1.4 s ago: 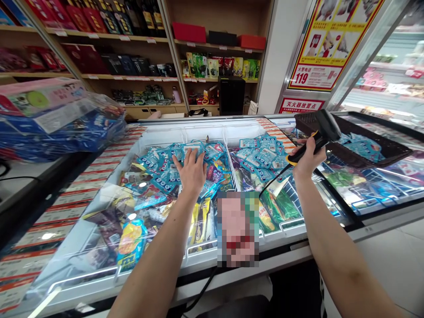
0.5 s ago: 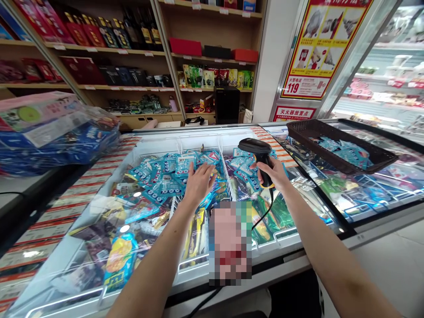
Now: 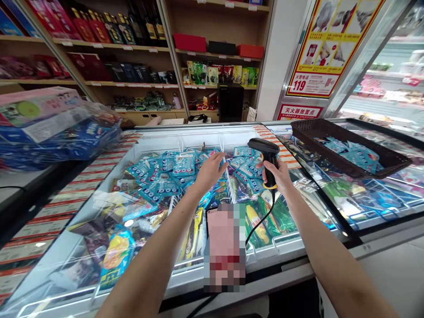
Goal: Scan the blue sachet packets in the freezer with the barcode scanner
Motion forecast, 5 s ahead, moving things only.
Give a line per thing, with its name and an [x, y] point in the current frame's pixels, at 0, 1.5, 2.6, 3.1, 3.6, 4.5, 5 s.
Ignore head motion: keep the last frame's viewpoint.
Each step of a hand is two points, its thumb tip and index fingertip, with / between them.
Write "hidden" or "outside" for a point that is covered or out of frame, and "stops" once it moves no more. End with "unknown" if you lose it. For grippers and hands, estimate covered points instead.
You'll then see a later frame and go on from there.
black and yellow barcode scanner: [268, 156] [251, 165] [245, 171] [247, 169] [263, 163] [264, 163] [267, 161]
left hand: [227, 164]/[228, 155] [211, 166]/[205, 163] [211, 164]/[207, 163] [211, 164]/[206, 166] [213, 168]/[212, 155] [235, 174]/[235, 166] [250, 172]/[244, 165]
right hand: [265, 162]/[263, 163] [251, 174]/[252, 176] [245, 182]/[248, 184] [247, 181]/[249, 182] [261, 166]/[259, 169] [263, 164]/[260, 167] [266, 163]/[263, 165]

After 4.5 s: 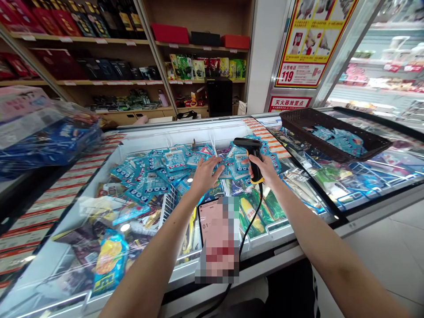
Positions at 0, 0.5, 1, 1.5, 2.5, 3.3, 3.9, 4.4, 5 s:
black and yellow barcode scanner: [252, 155] [254, 153] [254, 153] [254, 153] [237, 160] [242, 158] [244, 157] [243, 158] [240, 161]
blue sachet packet: [236, 163] [236, 163] [235, 161] [219, 151] [205, 153] [196, 155] [201, 154] [201, 154] hidden
blue sachet packet: hidden hidden hidden hidden [224, 169] [224, 169] [224, 169] [224, 169] [204, 156]
left hand: [224, 168]/[224, 160] [239, 165]/[234, 159] [241, 167]/[236, 159] [217, 157]/[211, 155] [211, 160]/[202, 160] [201, 161]/[190, 154] [207, 165]/[212, 163] [227, 176]/[223, 164] [207, 159]/[197, 155]
right hand: [251, 156]/[249, 159] [253, 154]/[251, 157] [252, 154]/[250, 159] [252, 155]/[250, 159] [237, 170]/[239, 173] [241, 167]/[242, 170] [243, 165]/[243, 167] [242, 165]/[243, 169] [240, 170]/[241, 172]

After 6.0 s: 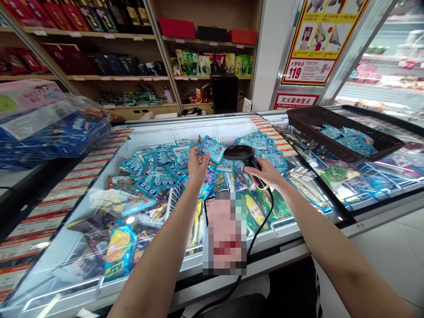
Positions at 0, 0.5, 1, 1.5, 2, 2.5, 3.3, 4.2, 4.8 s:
black and yellow barcode scanner: [246, 159] [246, 159] [248, 158] [251, 155] [251, 156] [249, 151] [237, 159] stops
blue sachet packet: [212, 149] [200, 149] [205, 151] [205, 151] [205, 151] hidden hidden hidden hidden
blue sachet packet: [225, 165] [225, 165] [225, 165] [225, 165] [225, 162] [213, 150] hidden [203, 148] [204, 150]
left hand: [211, 153]/[202, 148] [200, 153]/[191, 148] [202, 160]/[199, 149] [230, 166]/[225, 153] [227, 168]/[222, 153] [214, 157]/[209, 151] unknown
right hand: [246, 170]/[248, 171] [246, 169]/[248, 171] [247, 168]/[249, 170] [250, 164]/[252, 167] [250, 164]/[251, 167] [248, 160]/[249, 164] [236, 169]/[238, 170] stops

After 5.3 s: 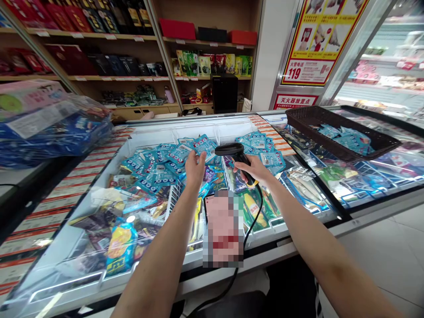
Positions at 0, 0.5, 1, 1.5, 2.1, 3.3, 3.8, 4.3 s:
black and yellow barcode scanner: [237, 156] [257, 147] [266, 144] [265, 143] [266, 141] [243, 153] [237, 160] [236, 160]
blue sachet packet: [205, 147] [197, 147] [203, 157] [203, 157] [203, 157] hidden hidden hidden
blue sachet packet: hidden hidden hidden [239, 158] [237, 157] [202, 156] stops
left hand: [205, 152]/[200, 160] [197, 152]/[195, 157] [200, 163]/[197, 154] [242, 162]/[242, 154] [245, 162]/[243, 158] [196, 155]/[189, 158] stops
right hand: [236, 164]/[237, 166] [256, 147]/[253, 151] [264, 144]/[260, 147] [265, 143]/[260, 145] [266, 141]/[261, 143] [243, 163]/[244, 166] [238, 170]/[241, 173] [237, 171]/[240, 174]

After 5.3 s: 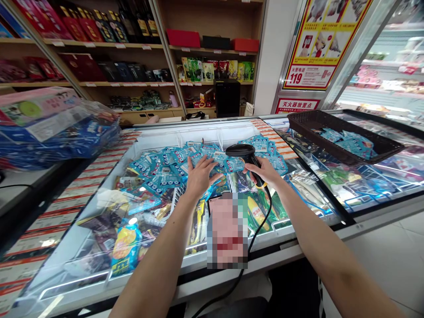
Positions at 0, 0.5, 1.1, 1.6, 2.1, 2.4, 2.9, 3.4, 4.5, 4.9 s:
black and yellow barcode scanner: [247, 158] [253, 153] [253, 153] [251, 154] [249, 155] [245, 156] [240, 160] [239, 160] [257, 151] [260, 150]
blue sachet packet: [233, 163] [233, 163] [233, 163] [225, 158] [219, 154] [213, 153] [212, 152] [212, 152] [209, 149] [209, 149]
left hand: [221, 174]/[220, 165] [214, 166]/[219, 160] [227, 168]/[224, 159] [224, 167]/[217, 158] [215, 160]/[213, 156] [213, 161]/[208, 157] [215, 162]/[210, 167] [215, 161]/[211, 166] [221, 168]/[227, 159] [219, 166]/[219, 164]
right hand: [246, 165]/[248, 169] [250, 159]/[251, 163] [250, 158]/[251, 163] [248, 159]/[250, 166] [246, 161]/[248, 168] [244, 164]/[246, 169] [241, 169]/[241, 170] [241, 170]/[240, 171] [255, 155]/[255, 161] [257, 153]/[257, 158]

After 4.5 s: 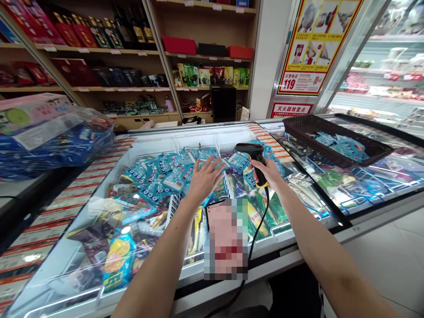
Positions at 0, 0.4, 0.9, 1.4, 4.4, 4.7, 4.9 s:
black and yellow barcode scanner: [254, 157] [258, 156] [258, 155] [258, 152] [237, 164] stops
blue sachet packet: [238, 162] [238, 162] [238, 162] [241, 161] hidden [205, 156] [205, 156]
left hand: [219, 174]/[225, 165] [217, 172]/[217, 170] [233, 165]/[231, 159] [238, 164]/[238, 154] unknown
right hand: [252, 161]/[252, 166] [254, 159]/[255, 163] [255, 158]/[256, 161] [256, 157]/[255, 161] [237, 172]/[238, 174] stops

